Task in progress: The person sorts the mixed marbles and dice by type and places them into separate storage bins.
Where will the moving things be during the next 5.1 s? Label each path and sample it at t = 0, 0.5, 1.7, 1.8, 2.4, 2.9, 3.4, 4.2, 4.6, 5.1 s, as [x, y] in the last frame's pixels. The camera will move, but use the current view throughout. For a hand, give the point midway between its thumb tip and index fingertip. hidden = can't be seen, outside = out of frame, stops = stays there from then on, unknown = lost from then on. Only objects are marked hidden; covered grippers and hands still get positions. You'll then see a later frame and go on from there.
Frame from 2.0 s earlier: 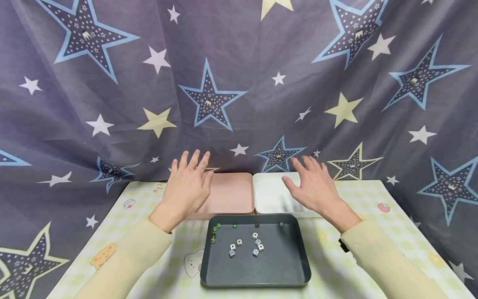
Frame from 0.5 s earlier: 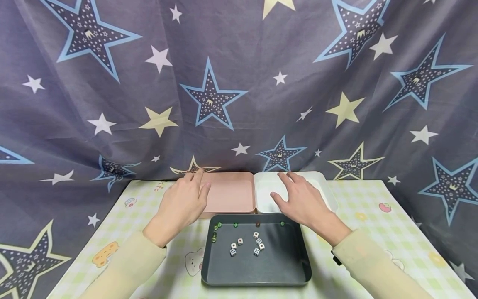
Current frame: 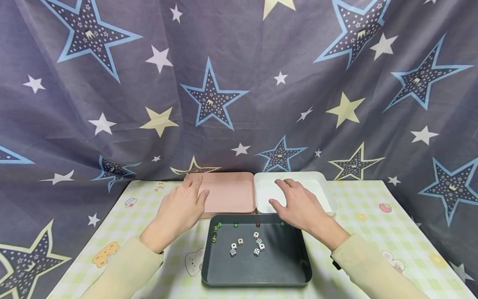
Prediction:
left hand: [198, 182] [195, 193] [202, 226] [202, 227] [202, 232] [203, 235] [205, 235] [207, 235] stops
right hand: [267, 189] [264, 198] [260, 223] [260, 223] [260, 230] [257, 232] [253, 233] stops

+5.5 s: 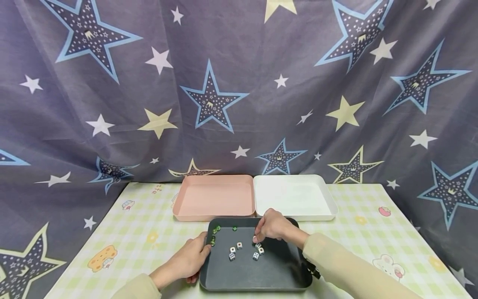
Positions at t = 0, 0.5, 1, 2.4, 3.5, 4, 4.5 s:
white die: [254, 239] [254, 239] [254, 239] [253, 235] [249, 221] [247, 217] [243, 212]
right hand: [249, 237] [249, 237] [250, 238] [248, 234] [244, 221] [242, 217] [238, 212]

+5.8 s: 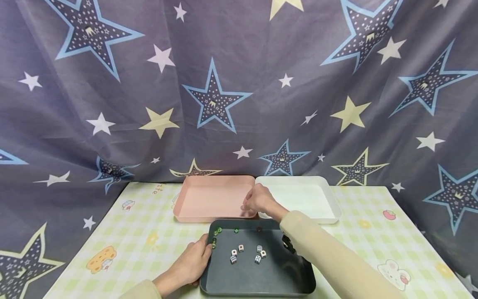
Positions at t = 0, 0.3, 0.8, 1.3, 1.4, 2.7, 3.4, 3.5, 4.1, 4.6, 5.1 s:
right hand: [238, 207] [236, 207] [236, 208] [235, 206] [234, 206] [240, 205] [241, 205] [242, 205] [240, 207] [236, 211] [231, 217]

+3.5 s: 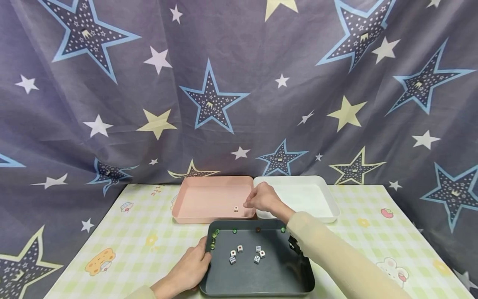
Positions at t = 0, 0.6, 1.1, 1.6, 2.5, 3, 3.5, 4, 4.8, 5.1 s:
right hand: [240, 205] [238, 207] [234, 211] [229, 218] [220, 231] [216, 238] [214, 243] [212, 245] [210, 248] [208, 248]

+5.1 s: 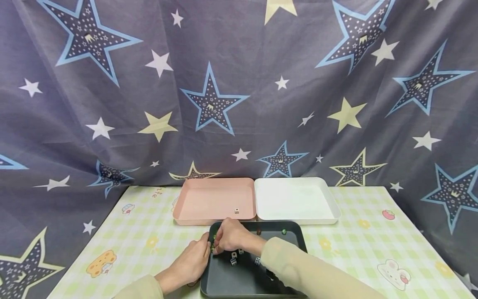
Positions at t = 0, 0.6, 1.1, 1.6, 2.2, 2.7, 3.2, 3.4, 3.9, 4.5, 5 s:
green glass marble: [214, 249] [214, 249] [213, 250] [213, 250] [216, 247] [220, 245] [225, 238] [228, 233] [238, 224] [246, 214] [253, 210]
right hand: [209, 250] [209, 251] [209, 252] [211, 252] [213, 249] [216, 246] [221, 238] [223, 233] [232, 224] [240, 215] [247, 210]

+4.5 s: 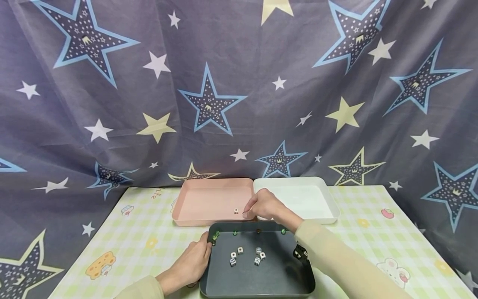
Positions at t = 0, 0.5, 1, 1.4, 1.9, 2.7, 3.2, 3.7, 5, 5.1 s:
green glass marble: [245, 214] [252, 210] [258, 208] [263, 206] [265, 206] [268, 206] [269, 208] [267, 210] [259, 191] [259, 191]
right hand: [239, 215] [246, 210] [252, 208] [256, 207] [259, 206] [262, 206] [263, 208] [262, 208] [263, 200] [263, 200]

